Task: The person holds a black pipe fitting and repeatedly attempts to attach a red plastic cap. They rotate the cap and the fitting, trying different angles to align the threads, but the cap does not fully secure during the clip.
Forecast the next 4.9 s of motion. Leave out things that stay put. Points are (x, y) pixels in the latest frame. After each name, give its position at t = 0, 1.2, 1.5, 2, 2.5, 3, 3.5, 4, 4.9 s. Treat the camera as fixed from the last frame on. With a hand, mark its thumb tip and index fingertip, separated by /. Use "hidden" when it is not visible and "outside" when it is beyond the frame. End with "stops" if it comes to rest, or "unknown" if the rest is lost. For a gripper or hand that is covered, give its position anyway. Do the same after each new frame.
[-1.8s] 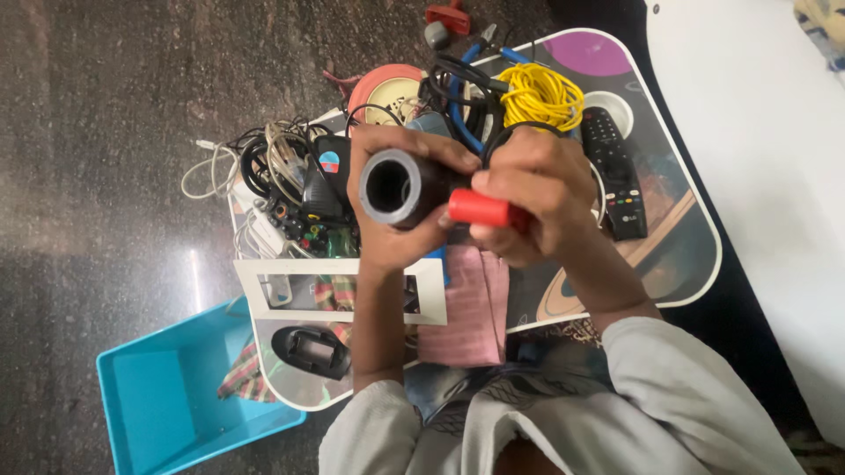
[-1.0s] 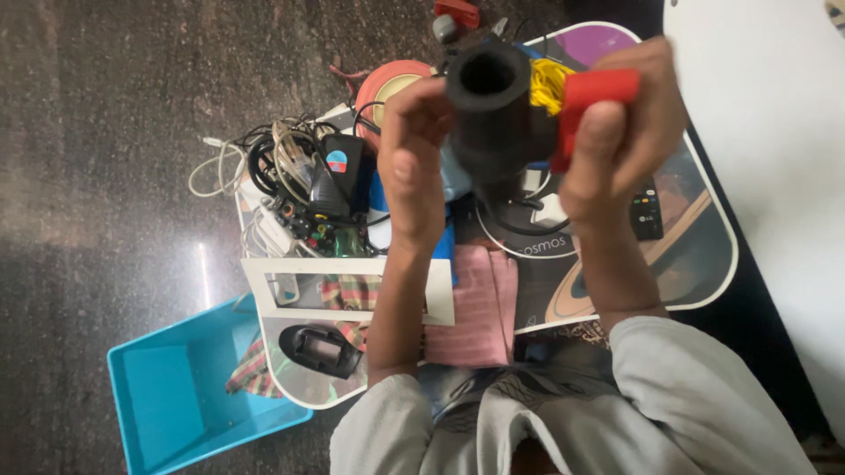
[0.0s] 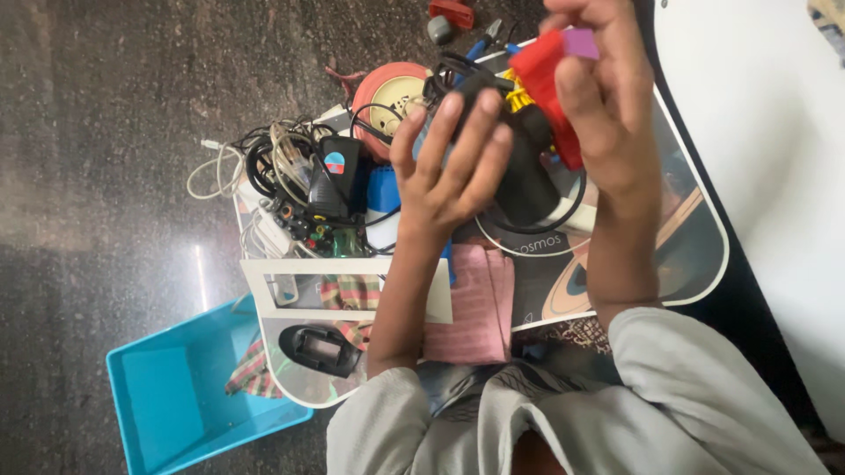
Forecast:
black pipe valve with red handle: (518, 139) (487, 158) (467, 139) (449, 131) (495, 108) (457, 244) (398, 207) (466, 140) (502, 194)
left hand: (501, 123)/(506, 123) (478, 168)/(481, 133) (459, 131)/(462, 104) (423, 99)/(451, 95) (500, 180)/(442, 60) (441, 233)/(442, 245) (359, 209)/(394, 160) (450, 195)/(431, 115) (504, 246)/(500, 166)
right hand: (582, 73)/outside (553, 142)/(553, 141) (510, 117)/(522, 116) (455, 151)/(495, 120) (533, 48)/(540, 58) (448, 183)/(443, 168) (419, 254)/(451, 204) (507, 156)/(526, 111) (554, 140)/(537, 130)

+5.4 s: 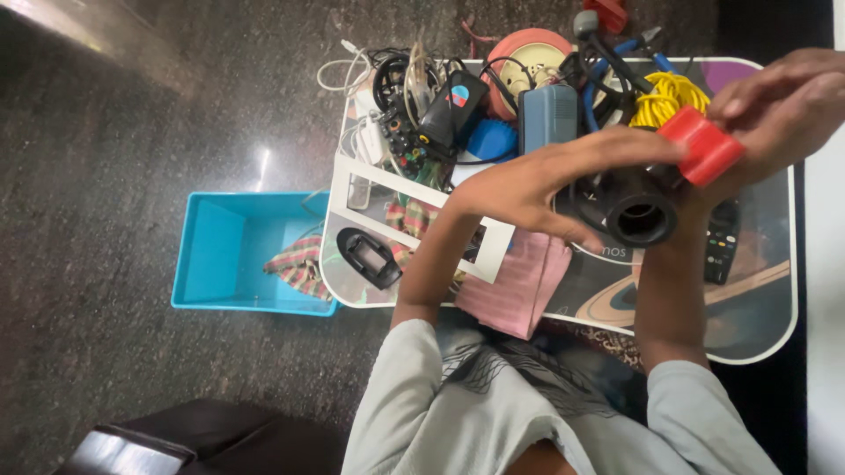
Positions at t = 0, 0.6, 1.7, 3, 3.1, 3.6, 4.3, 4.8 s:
black pipe valve with red handle: (644, 191) (609, 71) (594, 51) (590, 47) (583, 49) (549, 81) (582, 117) (590, 144)
left hand: (599, 260)/(661, 148) (615, 132)/(571, 18) (568, 101)/(559, 53) (587, 60)/outside (582, 56)/(556, 1) (549, 69)/(544, 34) (571, 90)/(604, 82) (597, 150)/(579, 81)
right hand: (752, 106)/(747, 76) (662, 126)/(660, 35) (644, 74)/(694, 27) (621, 59)/(656, 40) (615, 58)/(651, 39) (544, 106)/(586, 81) (578, 164)/(621, 129) (593, 232)/(639, 144)

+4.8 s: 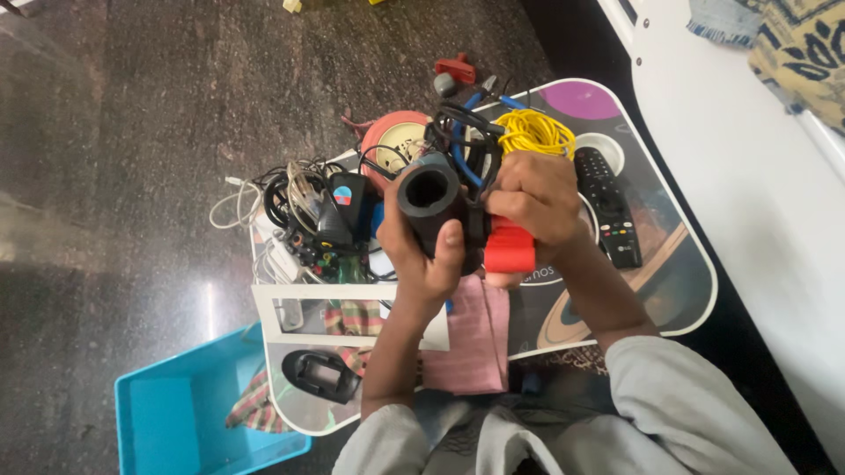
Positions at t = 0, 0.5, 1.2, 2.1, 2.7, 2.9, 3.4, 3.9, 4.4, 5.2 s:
black pipe valve with red handle: (452, 214) (461, 206) (459, 200) (473, 243) (475, 282) (460, 266) (455, 251) (453, 235) (446, 233) (456, 231)
left hand: (456, 219)/(425, 167) (479, 210)/(429, 162) (474, 215)/(416, 164) (491, 249)/(460, 198) (500, 295)/(447, 243) (497, 282)/(430, 236) (484, 263)/(423, 212) (472, 241)/(424, 197) (467, 238)/(423, 195) (477, 241)/(430, 195)
right hand: (482, 286)/(489, 200) (498, 236)/(508, 185) (541, 246)/(495, 169) (504, 237)/(526, 214) (490, 246)/(515, 237) (479, 248)/(495, 221) (486, 244)/(498, 216) (525, 286)/(498, 213) (516, 287)/(482, 211) (537, 290)/(486, 208)

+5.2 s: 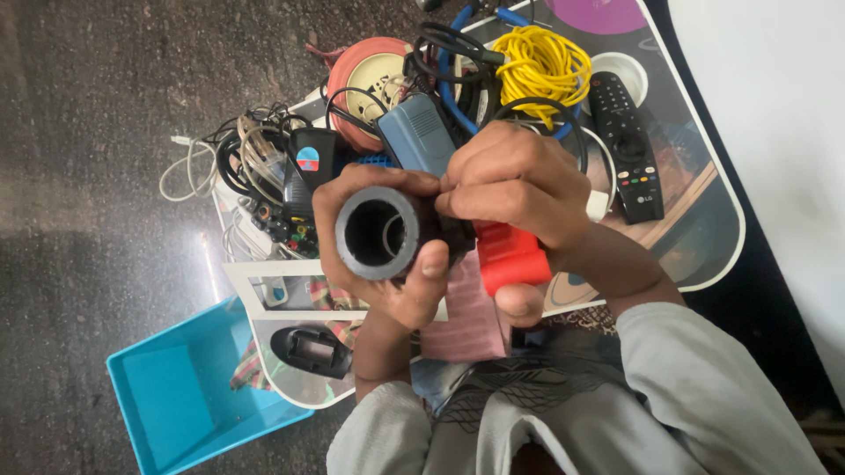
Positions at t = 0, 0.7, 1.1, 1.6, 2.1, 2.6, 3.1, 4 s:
black pipe valve with red handle: (416, 234) (418, 236) (414, 226) (412, 226) (412, 230) (414, 231) (401, 229) (401, 224)
left hand: (441, 246)/(386, 182) (446, 245)/(383, 178) (439, 239)/(383, 172) (433, 238)/(378, 175) (431, 246)/(381, 172) (433, 246)/(387, 177) (420, 237)/(377, 170) (421, 228)/(378, 173)
right hand: (513, 312)/(451, 201) (528, 315)/(422, 172) (444, 219)/(421, 156) (516, 288)/(418, 163) (531, 327)/(553, 173) (520, 339)/(568, 152) (488, 335)/(407, 189) (476, 323)/(408, 191)

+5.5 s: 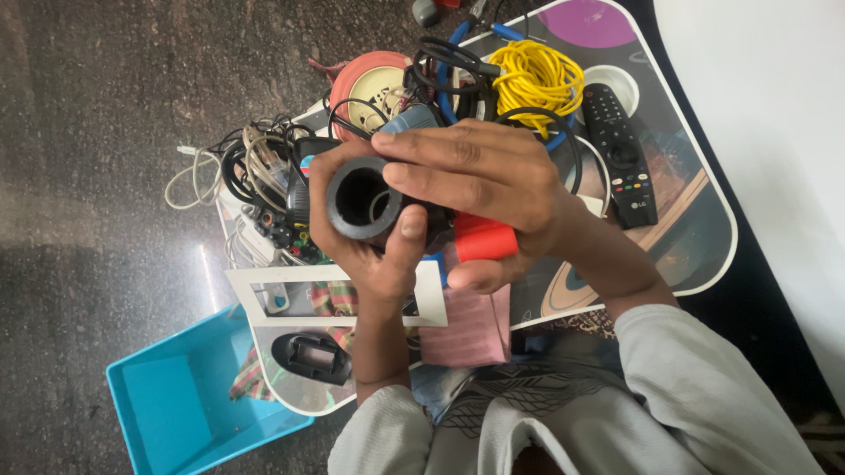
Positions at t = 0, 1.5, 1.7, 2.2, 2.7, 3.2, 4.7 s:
black pipe valve with red handle: (396, 207) (394, 206) (394, 204) (396, 214) (414, 182) (404, 164) (391, 190)
left hand: (416, 210)/(372, 160) (414, 207)/(371, 158) (415, 207)/(372, 159) (419, 225)/(367, 166) (443, 182)/(387, 142) (454, 162)/(387, 146) (387, 208)/(389, 151)
right hand: (458, 287)/(402, 172) (452, 280)/(401, 167) (451, 276)/(401, 167) (472, 300)/(433, 176) (482, 218)/(475, 156) (418, 123)/(385, 97) (444, 219)/(460, 161)

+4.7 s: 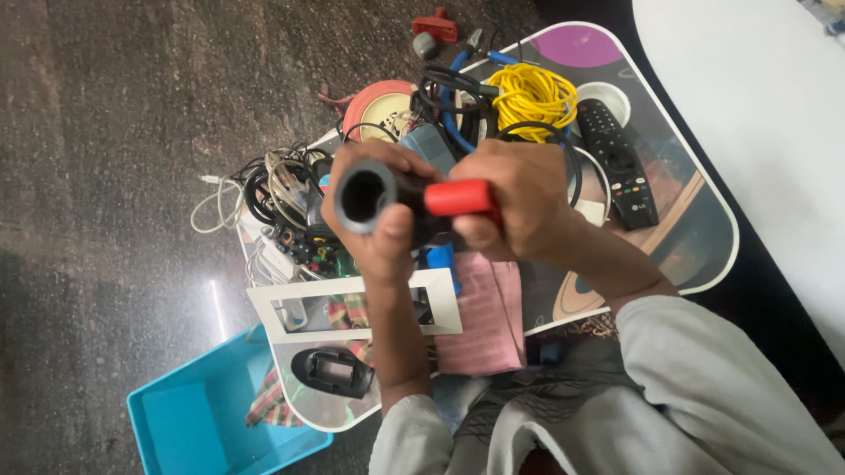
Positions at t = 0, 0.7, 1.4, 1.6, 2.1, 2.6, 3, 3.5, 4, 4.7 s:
black pipe valve with red handle: (400, 201) (468, 165) (387, 163) (397, 203) (414, 270) (432, 289) (443, 289) (289, 281) (319, 269) (279, 278)
left hand: (397, 215)/(396, 167) (498, 161)/(436, 151) (368, 145)/(367, 128) (357, 170)/(395, 159) (423, 291)/(394, 220) (463, 330)/(410, 248) (489, 336)/(418, 252) (244, 362)/(239, 265) (303, 341)/(261, 262) (251, 342)/(223, 271)
right hand: (449, 225)/(462, 172) (470, 96)/(457, 100) (423, 202)/(414, 104) (426, 283)/(429, 183) (487, 343)/(463, 250) (539, 358)/(479, 278) (554, 340)/(487, 269) (528, 137)/(559, 79) (565, 121)/(597, 85) (593, 156)/(608, 126)

